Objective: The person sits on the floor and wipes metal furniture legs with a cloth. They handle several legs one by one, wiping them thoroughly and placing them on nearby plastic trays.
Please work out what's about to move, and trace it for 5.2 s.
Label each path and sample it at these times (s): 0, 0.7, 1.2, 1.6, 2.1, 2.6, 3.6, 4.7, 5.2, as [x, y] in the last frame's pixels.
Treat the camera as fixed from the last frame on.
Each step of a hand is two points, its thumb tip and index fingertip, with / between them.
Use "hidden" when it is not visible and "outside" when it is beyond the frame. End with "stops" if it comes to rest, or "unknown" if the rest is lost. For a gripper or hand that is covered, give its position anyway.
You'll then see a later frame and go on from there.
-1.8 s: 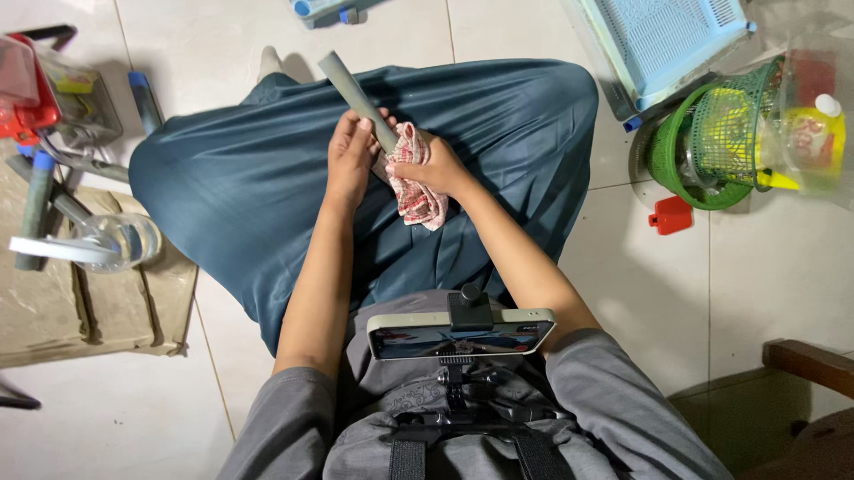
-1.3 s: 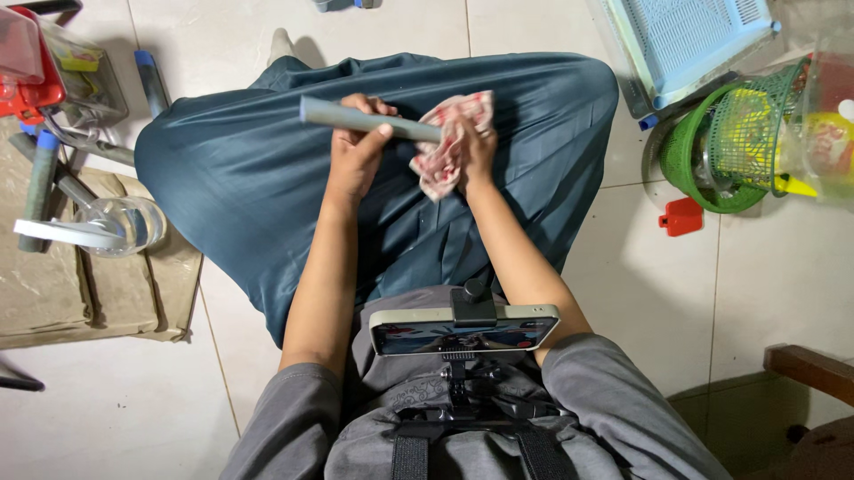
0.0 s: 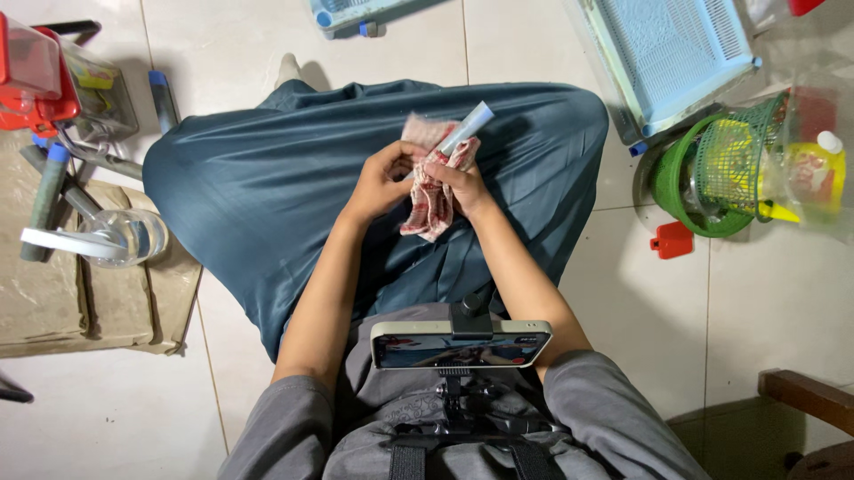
grey metal leg with blue tip: [443, 149] [459, 155] [446, 148] [436, 108] [427, 130] [475, 128] [492, 100] [437, 137] [424, 141]
red and white checked cloth: [434, 180] [485, 158] [480, 154] [427, 164] [469, 147] [442, 192] [459, 147] [480, 132] [485, 134]
left hand: [423, 176]/[424, 153] [439, 172]/[441, 170] [424, 170]/[409, 148] [409, 142]/[414, 153] [380, 145]/[385, 157] [428, 165]/[435, 155] [424, 148]/[425, 133] [404, 150]/[392, 130] [402, 150]/[394, 128]
right hand: [435, 160]/[438, 135] [516, 96]/[504, 108] [525, 111]/[494, 111] [416, 125]/[420, 122] [504, 102]/[486, 99] [437, 152]/[443, 134] [440, 149]/[441, 121] [463, 128]/[455, 105] [420, 141]/[426, 126]

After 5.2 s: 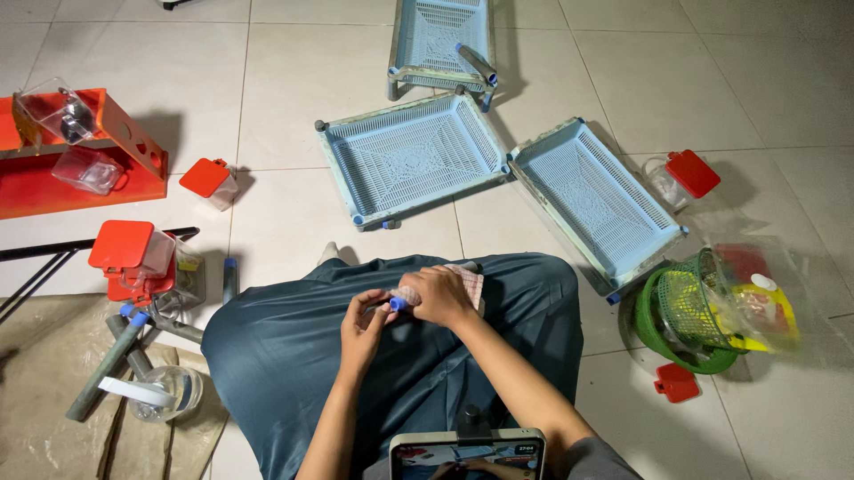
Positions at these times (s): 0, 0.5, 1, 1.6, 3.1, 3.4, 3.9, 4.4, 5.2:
grey metal leg with blue tip: [407, 299] [448, 294] [445, 314] [460, 309] [456, 318] [459, 329] [440, 302] [420, 267] [442, 309]
red and white checked cloth: [454, 287] [456, 311] [466, 310] [487, 302] [483, 317] [483, 309] [449, 316] [417, 336] [440, 316]
left hand: [390, 308]/[383, 292] [435, 334]/[420, 323] [428, 321]/[436, 339] [444, 338]/[432, 315] [436, 342]/[430, 318] [434, 341]/[455, 352] [426, 328]/[420, 307] [407, 316]/[410, 290] [424, 346]/[427, 320]
right hand: [404, 298]/[407, 286] [452, 256]/[460, 270] [477, 246]/[480, 267] [498, 244]/[507, 258] [504, 256]/[509, 278] [513, 260]/[505, 262] [481, 280]/[459, 268] [417, 317]/[414, 285] [446, 290]/[446, 273]

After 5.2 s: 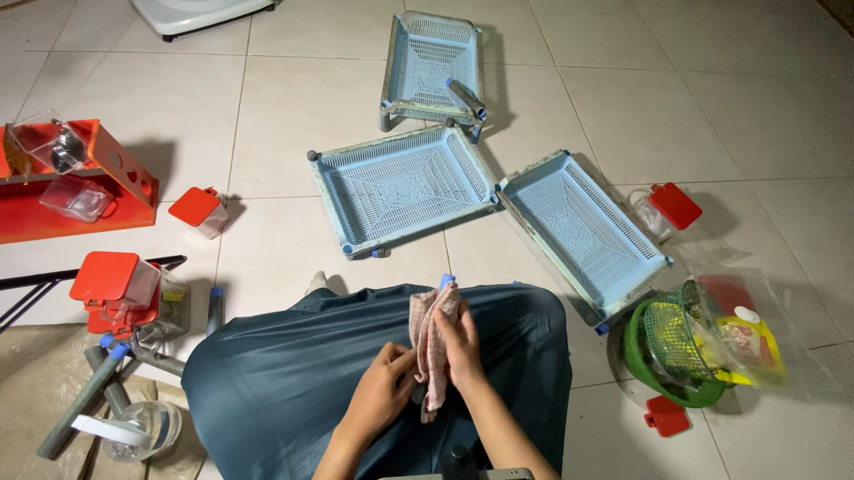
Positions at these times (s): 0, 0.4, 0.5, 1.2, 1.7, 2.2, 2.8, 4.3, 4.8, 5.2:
grey metal leg with blue tip: [434, 333] [398, 343] [397, 341] [390, 348] [379, 339] [412, 337] [555, 357] [549, 337] [545, 312] [507, 299]
red and white checked cloth: [432, 340] [413, 377] [416, 367] [450, 373] [432, 348] [466, 370] [584, 397] [544, 382] [564, 374] [553, 368]
left hand: [414, 372]/[419, 345] [387, 311]/[395, 307] [379, 307]/[391, 304] [314, 317]/[327, 347] [308, 321]/[316, 339] [362, 301]/[371, 325] [525, 363]/[513, 326] [544, 371]/[534, 339] [557, 342]/[546, 320] [528, 329]/[529, 327]
right hand: [438, 314]/[439, 297] [394, 342]/[388, 319] [393, 339]/[386, 315] [428, 329]/[418, 332] [429, 316]/[430, 317] [458, 323]/[448, 322] [613, 366]/[603, 359] [544, 358]/[543, 353] [560, 348]/[555, 333] [543, 342]/[538, 333]

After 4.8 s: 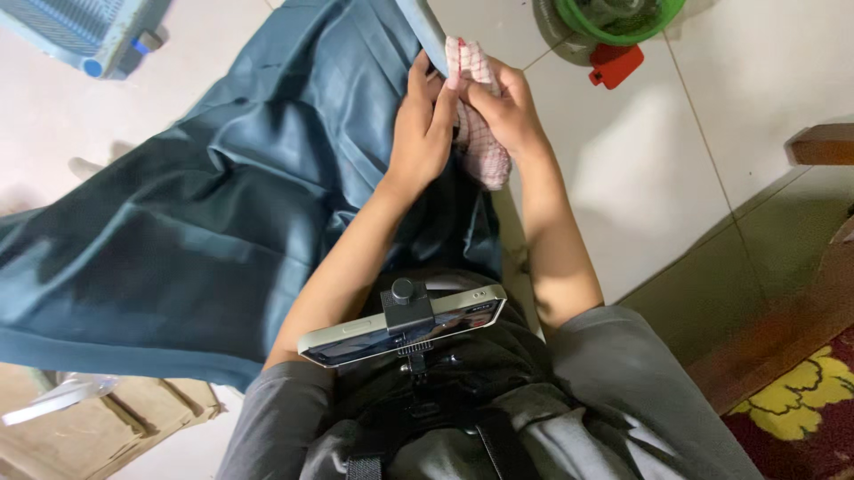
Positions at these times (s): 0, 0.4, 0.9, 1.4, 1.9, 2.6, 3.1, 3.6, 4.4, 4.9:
grey metal leg with blue tip: [427, 33] [347, 46] [126, 104] [118, 83] [244, 104] [245, 123] [219, 104] [125, 189] [164, 178] [157, 171]
red and white checked cloth: [478, 120] [450, 135] [269, 82] [214, 88] [224, 134] [238, 69] [242, 130] [239, 199] [244, 124] [251, 141]
left hand: [452, 85]/[432, 48] [402, 84]/[406, 76] [156, 156]/[169, 127] [164, 165]/[149, 131] [230, 183]/[229, 149] [250, 183]/[214, 151] [211, 158]/[162, 129] [78, 187]/[103, 184] [161, 178]/[145, 151] [134, 169]/[142, 147]
right hand: [465, 84]/[454, 59] [424, 103]/[418, 86] [311, 1]/outside [259, 55]/[204, 56] [231, 130]/[221, 109] [245, 62]/[241, 50] [231, 138]/[230, 111] [221, 210]/[193, 172] [238, 103]/[225, 98] [239, 120]/[233, 121]

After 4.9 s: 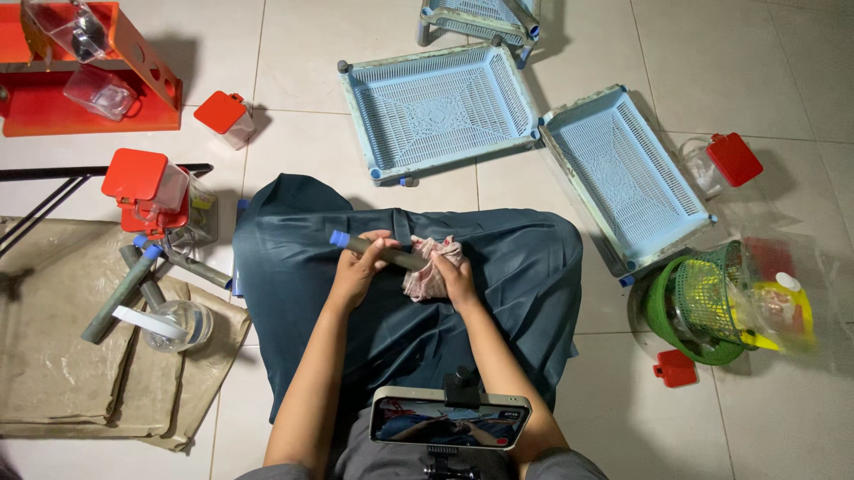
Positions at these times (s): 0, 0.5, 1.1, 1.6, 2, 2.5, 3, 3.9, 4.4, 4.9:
grey metal leg with blue tip: [379, 251] [376, 250] [348, 254] [348, 273] [322, 260] [356, 242] [401, 237] [427, 228] [443, 243] [447, 205]
red and white checked cloth: [432, 267] [432, 264] [430, 262] [436, 258] [444, 252] [528, 220] [588, 221] [490, 191] stops
left hand: [382, 243]/[389, 236] [383, 238]/[389, 230] [376, 234]/[385, 238] [390, 270]/[382, 262] [342, 259]/[330, 255] [355, 234]/[353, 227] [367, 229]/[373, 224] [371, 225]/[389, 222] [414, 230]/[415, 220] [421, 207]/[416, 202]
right hand: [437, 253]/[430, 252] [436, 254]/[432, 251] [437, 255]/[434, 249] [444, 247]/[437, 244] [457, 237]/[440, 228] [557, 228]/[544, 205] [560, 234]/[612, 229] [493, 230]/[522, 202] [451, 257]/[463, 240] [444, 241]/[455, 227]

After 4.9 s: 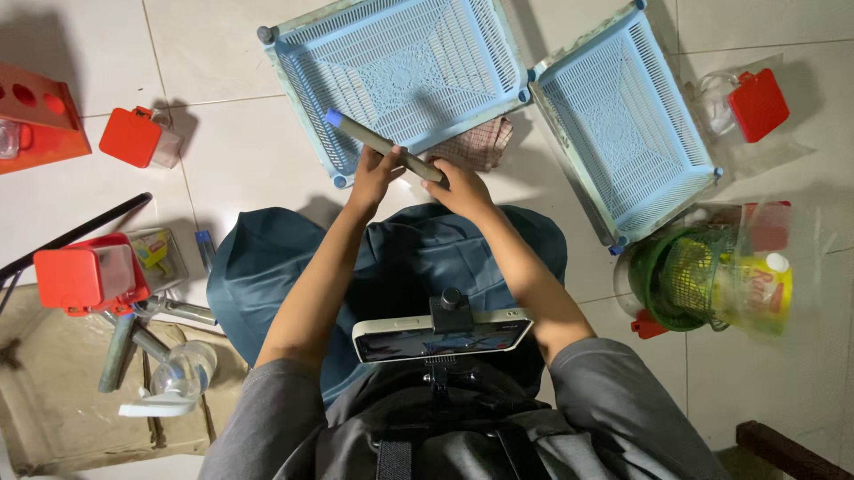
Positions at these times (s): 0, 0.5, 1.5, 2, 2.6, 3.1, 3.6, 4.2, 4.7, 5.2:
grey metal leg with blue tip: [386, 147] [331, 7] [356, 19] stops
light blue plastic tray: [396, 76] [371, 83] [367, 95] [349, 102] [322, 51] [324, 66] [207, 34] outside stops
light blue plastic tray: hidden hidden outside outside outside outside outside [435, 32] [430, 60] [435, 81]
left hand: [394, 149]/[389, 145] [390, 163]/[352, 126] [347, 165]/[332, 117] [385, 190]/[339, 170] [310, 130]/[301, 126] [417, 199]/[420, 173] [332, 180]/[316, 157] [401, 159]/[371, 135] [404, 155]/[375, 140] [406, 140]/[380, 121]
right hand: [422, 185]/[434, 168] [400, 141]/[409, 124] [480, 43]/[480, 20] [440, 157]/[446, 116] [451, 151]/[462, 126] [455, 113]/[462, 76] [451, 131]/[462, 109] [414, 180]/[411, 165] [420, 169]/[418, 141] [412, 173]/[418, 158]

